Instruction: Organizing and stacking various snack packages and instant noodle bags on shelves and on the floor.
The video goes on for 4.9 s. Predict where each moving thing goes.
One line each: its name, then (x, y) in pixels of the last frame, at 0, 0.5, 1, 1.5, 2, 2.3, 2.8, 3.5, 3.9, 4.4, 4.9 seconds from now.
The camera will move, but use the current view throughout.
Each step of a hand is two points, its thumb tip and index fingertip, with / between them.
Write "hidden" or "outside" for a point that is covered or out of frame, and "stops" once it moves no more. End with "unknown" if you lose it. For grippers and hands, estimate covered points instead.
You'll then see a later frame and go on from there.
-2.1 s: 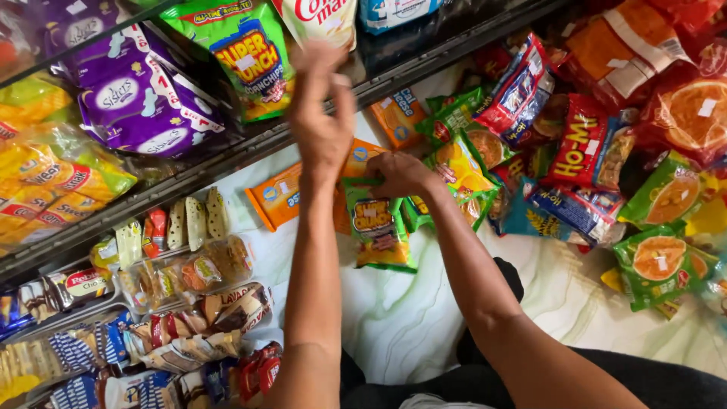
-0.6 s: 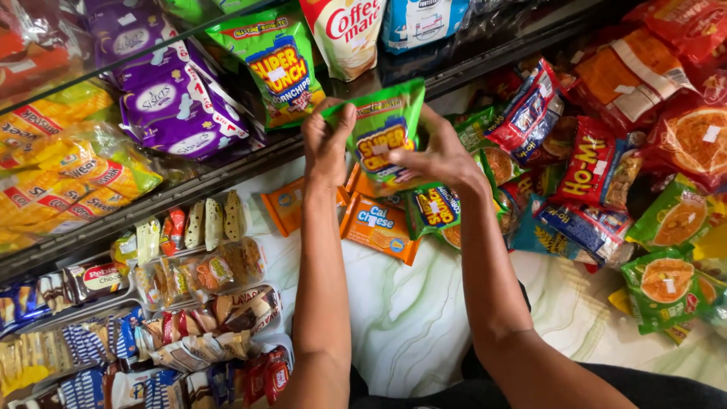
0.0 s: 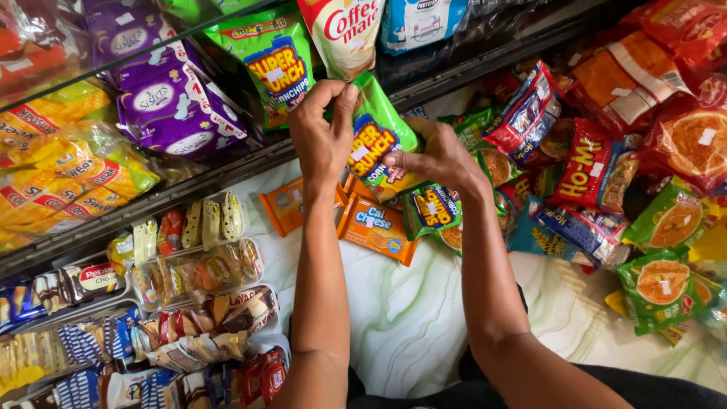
green Super Crunch corn chips bag: (375, 139) (348, 100) (254, 95) (246, 83) (234, 68) (231, 69) (224, 64) (232, 74) stops
green Super Crunch corn chips bag: (441, 204) (441, 204) (441, 204) (441, 204) (441, 204) (441, 204) (441, 204) (441, 204) (442, 200) (407, 180) (425, 133)
left hand: (356, 86)/(352, 98) (316, 118)/(277, 99) (246, 119)/(197, 102) (221, 102)/(204, 77) (248, 88)/(202, 63) (250, 87)/(205, 62) (262, 85)/(205, 61) (336, 81)/(340, 64) (439, 175)/(430, 153) (418, 157)/(410, 131) (406, 125)/(401, 110)
right hand: (384, 165)/(388, 137) (360, 154)/(375, 123) (260, 136)/(277, 106) (276, 131)/(270, 80) (261, 162)/(259, 118) (282, 162)/(284, 137) (301, 123)/(303, 111) (360, 118)/(350, 104) (435, 148)/(437, 147) (421, 182)/(420, 155) (437, 117)/(428, 115)

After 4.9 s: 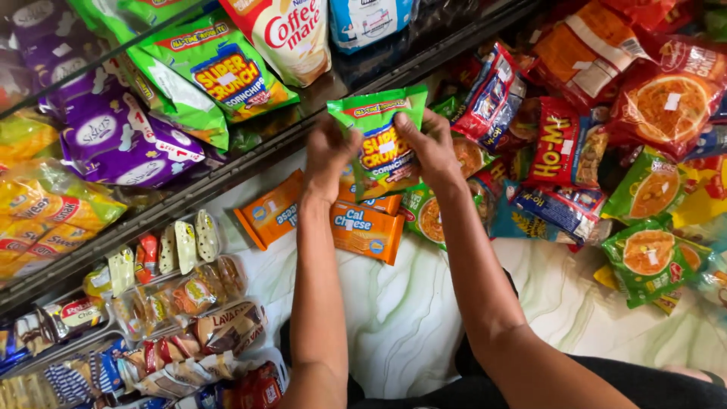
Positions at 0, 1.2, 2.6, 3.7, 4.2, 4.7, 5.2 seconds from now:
green Super Crunch corn chips bag: (383, 139) (319, 53) (301, 53) (295, 33) (310, 52) stops
green Pancit Canton noodle pack: (463, 142) (463, 142) (463, 142) (463, 142) (463, 142) (439, 159) (421, 146)
left hand: (365, 132)/(360, 117) (329, 84)/(284, 58) (325, 81)/(256, 67) (316, 85)/(282, 50) (401, 105)/(381, 72) (414, 145)/(418, 122) (400, 122)/(393, 126)
right hand: (394, 121)/(388, 119) (340, 77)/(344, 29) (323, 72)/outside (320, 77)/(317, 8) (386, 87)/(411, 22) (432, 118)/(433, 107) (412, 123)/(417, 107)

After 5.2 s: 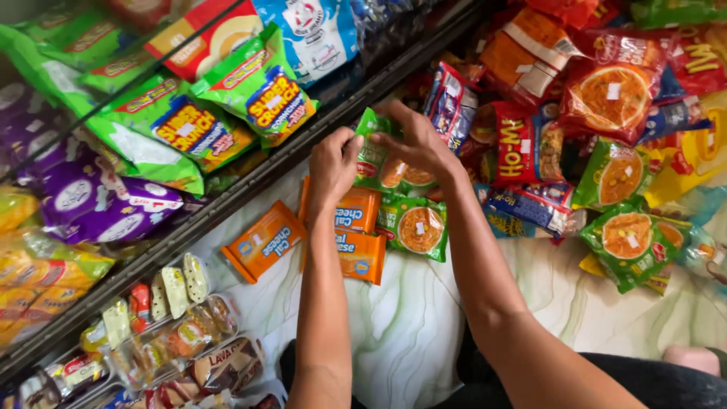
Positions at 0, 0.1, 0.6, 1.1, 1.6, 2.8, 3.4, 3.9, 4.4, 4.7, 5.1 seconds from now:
green Pancit Canton noodle pack: (389, 159) (381, 154) (359, 149) (363, 146) (360, 159) (360, 169) (381, 151) (394, 104) outside outside outside
left hand: (364, 139)/(359, 144) (357, 138)/(351, 143) (317, 133)/(315, 140) (320, 139)/(321, 146) (317, 150)/(319, 159) (334, 143)/(336, 152) (341, 149)/(340, 149) (328, 118)/(319, 124) outside outside outside
right hand: (374, 140)/(378, 123) (375, 139)/(385, 134) (406, 118)/(396, 126) (411, 112)/(410, 120) (404, 131)/(402, 140) (387, 144)/(390, 146) (412, 130)/(406, 126) (465, 67)/(459, 81) outside outside outside

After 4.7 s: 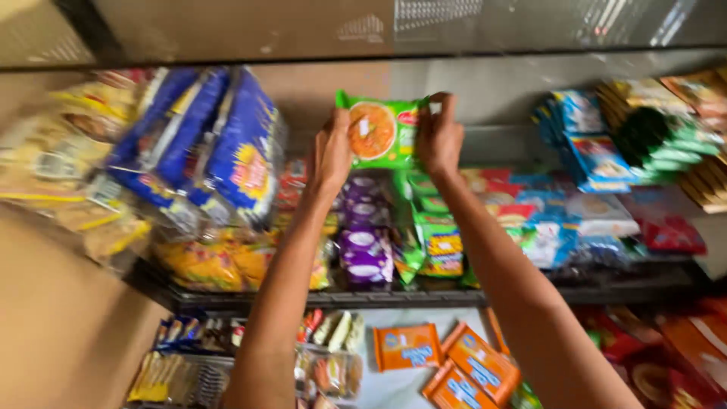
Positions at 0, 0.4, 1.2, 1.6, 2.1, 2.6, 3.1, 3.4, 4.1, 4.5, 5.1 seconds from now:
green Pancit Canton noodle pack: (382, 133) (371, 137) (495, 117) (486, 128) (483, 122) (486, 119) (485, 115) (482, 117) (499, 123) stops
left hand: (346, 123)/(344, 117) (335, 135)/(336, 128) (464, 125)/(467, 116) (461, 129)/(463, 117) (460, 126)/(459, 121) (466, 123)/(465, 116) (463, 120)/(462, 110) (463, 115)/(459, 106) (621, 287)/(648, 277) (651, 402)/(666, 400) (610, 392)/(620, 392)
right hand: (425, 107)/(434, 101) (412, 115)/(413, 115) (540, 115)/(540, 117) (523, 122)/(528, 118) (485, 139)/(496, 113) (494, 136)/(501, 117) (494, 131)/(507, 110) (504, 128)/(519, 103) (659, 276)/(662, 266) outside outside

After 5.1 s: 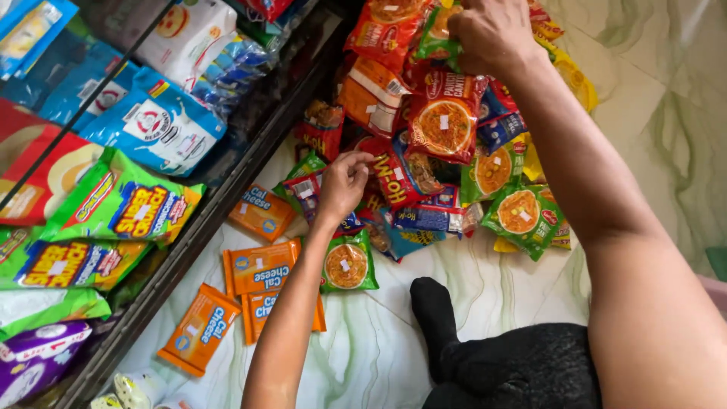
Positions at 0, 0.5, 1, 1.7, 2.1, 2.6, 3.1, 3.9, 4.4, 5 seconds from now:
red Pancit Canton noodle pack: (444, 116) (439, 143) (315, 189) (281, 205) (276, 209) (258, 207) (126, 159) hidden outside outside
green Pancit Canton noodle pack: (445, 34) (421, 48) stops
left hand: (364, 167)/(370, 157) (337, 156)/(337, 143) (286, 183)/(285, 179) (238, 212)/(258, 203) (245, 222)/(261, 222) (227, 212)/(216, 209) (117, 182)/(106, 147) unknown
right hand: (456, 59)/(457, 37) (418, 134)/(400, 120) (303, 151)/(307, 136) (287, 143)/(301, 153) (283, 148)/(297, 154) (285, 145)/(283, 135) (228, 16)/(215, 5) unknown

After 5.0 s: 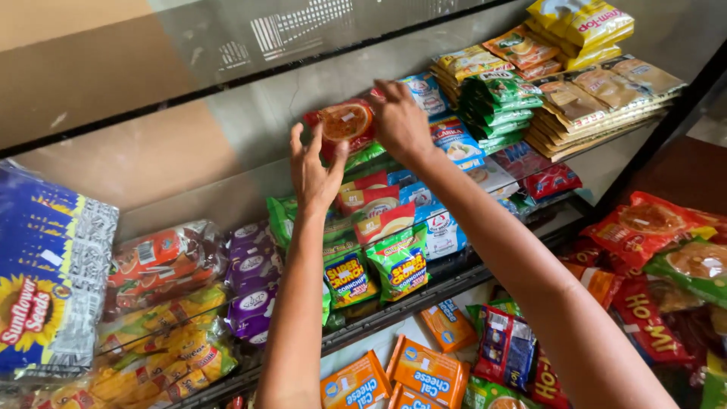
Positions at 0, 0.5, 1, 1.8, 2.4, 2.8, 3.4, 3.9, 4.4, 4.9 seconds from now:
red Pancit Canton noodle pack: (344, 123) (349, 116) (356, 93) hidden hidden hidden hidden hidden hidden hidden
red-orange Pancit Canton noodle pack: (591, 284) (591, 284) (583, 294) (575, 305) (562, 311) (538, 296) (515, 312) (517, 323) (514, 313) (519, 324)
left hand: (343, 145)/(319, 123) (344, 157)/(320, 109) (426, 148)/(439, 98) (576, 360)/(585, 323) (547, 328)/(535, 300) (493, 304)/(490, 302) (463, 313)/(469, 317) (467, 315)/(473, 325) (479, 301)/(479, 308) (486, 308)/(489, 322)
right hand: (379, 116)/(371, 98) (369, 125)/(361, 100) (464, 143)/(457, 104) (605, 302)/(600, 297) (546, 300)/(556, 292) (546, 277)/(548, 277) (534, 282)/(540, 283) (543, 303)/(547, 295) (551, 297)/(556, 311) (529, 291)/(529, 284)

